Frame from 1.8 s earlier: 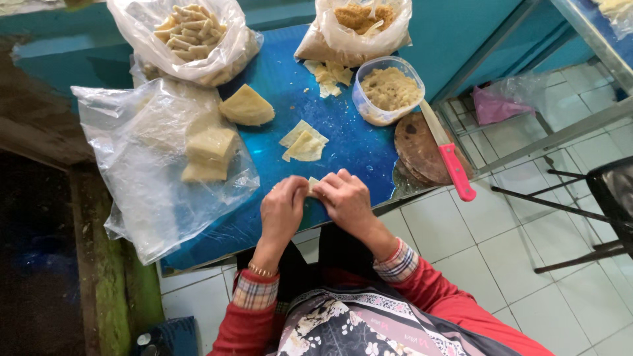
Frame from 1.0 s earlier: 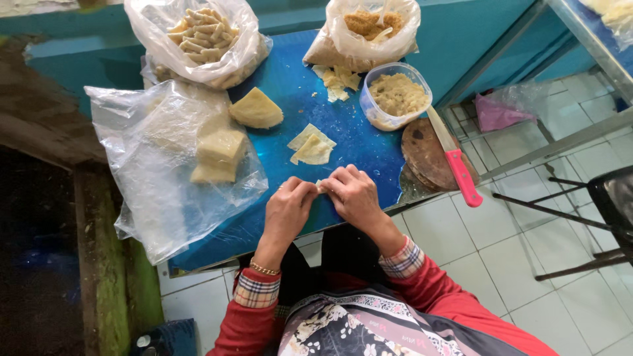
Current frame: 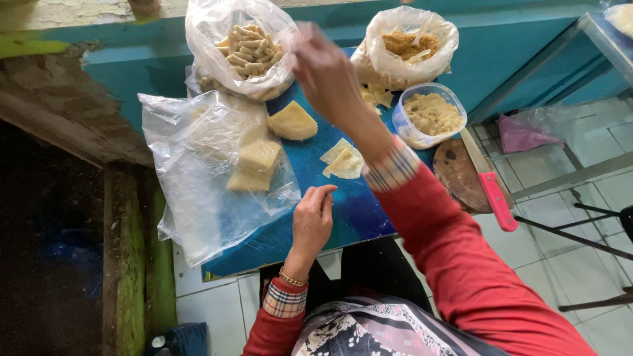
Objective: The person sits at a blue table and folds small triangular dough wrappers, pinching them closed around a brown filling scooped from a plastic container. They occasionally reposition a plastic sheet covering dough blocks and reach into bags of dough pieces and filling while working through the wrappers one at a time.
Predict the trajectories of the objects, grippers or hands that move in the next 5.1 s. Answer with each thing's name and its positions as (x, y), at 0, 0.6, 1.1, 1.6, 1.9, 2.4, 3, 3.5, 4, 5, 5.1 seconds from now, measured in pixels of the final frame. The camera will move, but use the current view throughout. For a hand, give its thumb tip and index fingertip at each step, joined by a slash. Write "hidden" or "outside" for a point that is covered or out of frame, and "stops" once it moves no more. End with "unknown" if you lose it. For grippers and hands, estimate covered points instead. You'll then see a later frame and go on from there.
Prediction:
triangular dough wrapper: (345, 165) (343, 157) (342, 158) (359, 140) (355, 190) (355, 194) (354, 194) (361, 204) stops
triangular dough wrapper: (338, 151) (338, 151) (338, 151) (345, 160) stops
left hand: (329, 194)/(333, 187) (333, 183)/(333, 163) (331, 158)/(328, 154) (322, 164)/(327, 157) (333, 196)/(340, 188) (341, 223)/(349, 210) (341, 224)/(347, 211) (346, 229)/(351, 221) stops
right hand: (293, 69)/(289, 59) (351, 163)/(351, 159) (345, 158)/(346, 153) (369, 149)/(364, 146) (355, 210)/(357, 198) (368, 199)/(372, 195) (361, 192)/(370, 184) (405, 164)/(412, 150) (418, 141)/(426, 134) (402, 166)/(423, 139) (420, 131)/(428, 117)

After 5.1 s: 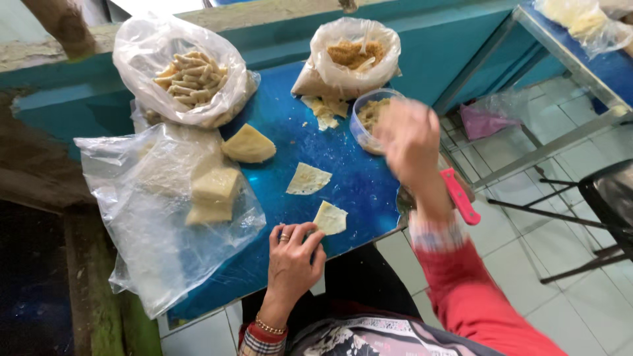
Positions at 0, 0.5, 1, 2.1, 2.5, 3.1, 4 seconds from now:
white plastic spoon: (366, 64) (346, 61) (374, 54) (339, 209) (339, 208) (361, 45) (346, 57)
left hand: (319, 246)/(321, 234) (321, 248)/(322, 239) (319, 245)/(321, 237) (319, 227)/(328, 210) (322, 233)/(330, 216) (309, 222)/(313, 215) (311, 218)/(308, 215)
right hand: (378, 136)/(383, 122) (349, 51)/(353, 52) (386, 41)/(388, 45) (353, 207)/(352, 201) (356, 205)/(355, 200) (371, 43)/(370, 38) (339, 218)/(342, 211)

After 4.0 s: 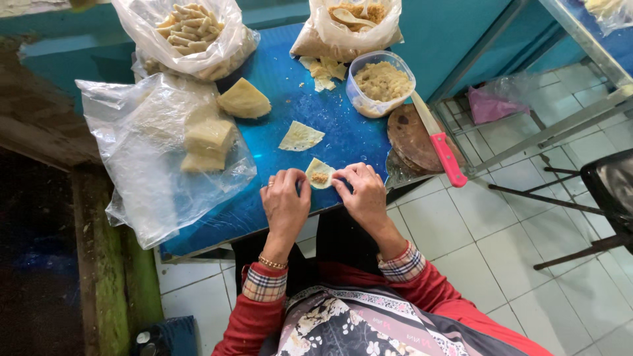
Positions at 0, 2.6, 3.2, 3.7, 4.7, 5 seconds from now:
stack of round dough sheets: hidden (305, 175) (149, 275) (264, 226) (301, 242) (211, 309)
large clear plastic bag: (163, 151) (163, 151) (163, 151) (163, 151) (175, 208) (150, 197)
left hand: (306, 180)/(303, 177) (228, 189)/(274, 167) (145, 308)/(126, 286) (138, 226)/(124, 221) (190, 331)/(179, 330) outside/(137, 301)
right hand: (333, 181)/(337, 175) (342, 188)/(330, 165) (221, 206)/(218, 184) (288, 204)/(266, 198) (315, 204)/(279, 210) (235, 250)/(201, 231)

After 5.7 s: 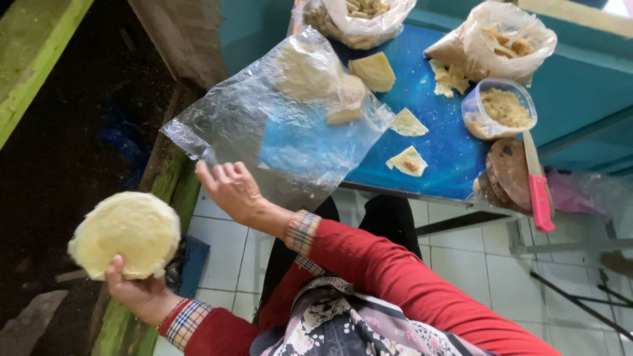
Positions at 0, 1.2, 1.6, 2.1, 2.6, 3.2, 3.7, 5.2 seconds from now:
stack of round dough sheets: (127, 237) (303, 143) (283, 130) (287, 130) (301, 78) (306, 73) stops
large clear plastic bag: (282, 121) (281, 137) (272, 144) (274, 140) (259, 108) (271, 130) (280, 141) (289, 104)
left hand: (113, 259)/(104, 237) (267, 141)/(272, 130) (264, 112)/(266, 100) (264, 125)/(260, 110) (279, 74)/(283, 65) (226, 125)/(230, 113) (213, 141)/(210, 117) (391, 177)/(399, 164)
right hand: (217, 183)/(203, 164) (203, 215)/(184, 201) (292, 196)/(296, 169) (293, 230)/(289, 175) (314, 179)/(304, 167) (304, 211)/(298, 202) (307, 229)/(291, 215) (414, 184)/(423, 180)

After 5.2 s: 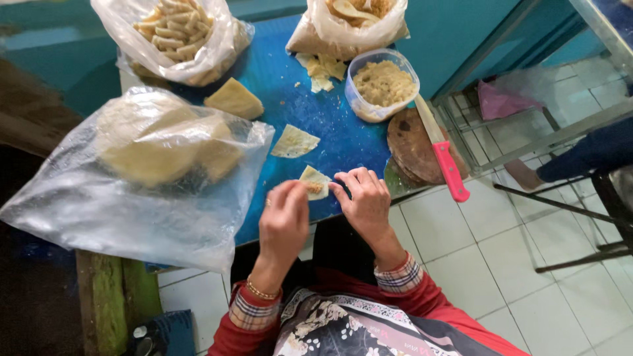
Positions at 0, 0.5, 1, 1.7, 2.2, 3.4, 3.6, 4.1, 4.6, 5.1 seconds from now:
large clear plastic bag: (148, 180) (138, 171) stops
left hand: (300, 195)/(301, 181) (238, 200)/(172, 164) (286, 201)/(282, 190) (304, 196)/(297, 196) (307, 194)/(299, 192) (300, 189)/(297, 180) (306, 195)/(300, 189) (312, 195)/(307, 191) stops
right hand: (331, 185)/(338, 177) (334, 184)/(339, 171) (328, 181)/(335, 172) (328, 188)/(330, 172) (325, 185)/(327, 179) (319, 187)/(317, 181) (323, 192)/(318, 184) (319, 199)/(321, 186) (337, 103)/(338, 102) (335, 176)/(339, 167)

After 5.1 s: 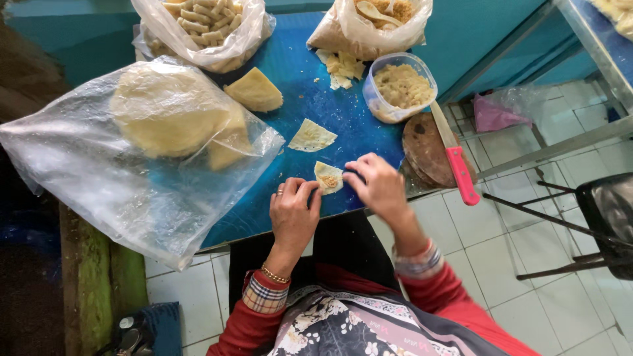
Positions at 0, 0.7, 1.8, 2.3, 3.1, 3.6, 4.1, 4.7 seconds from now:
triangular dough wrapper: (328, 178) (322, 178) (316, 176) (321, 179) (322, 183) (323, 182) (322, 158) hidden
left hand: (320, 191)/(315, 186) (321, 191)/(317, 185) (315, 186)/(313, 180) (317, 184)/(314, 184) (319, 191)/(318, 189) (319, 186)/(319, 181) (308, 181)/(311, 172) (309, 179)/(313, 172)
right hand: (344, 174)/(348, 166) (333, 197)/(330, 177) (322, 184)/(322, 180) (330, 186)/(327, 184) (326, 196)/(329, 188) (331, 194)/(327, 177) (331, 166)/(328, 153) (284, 75)/(289, 72)

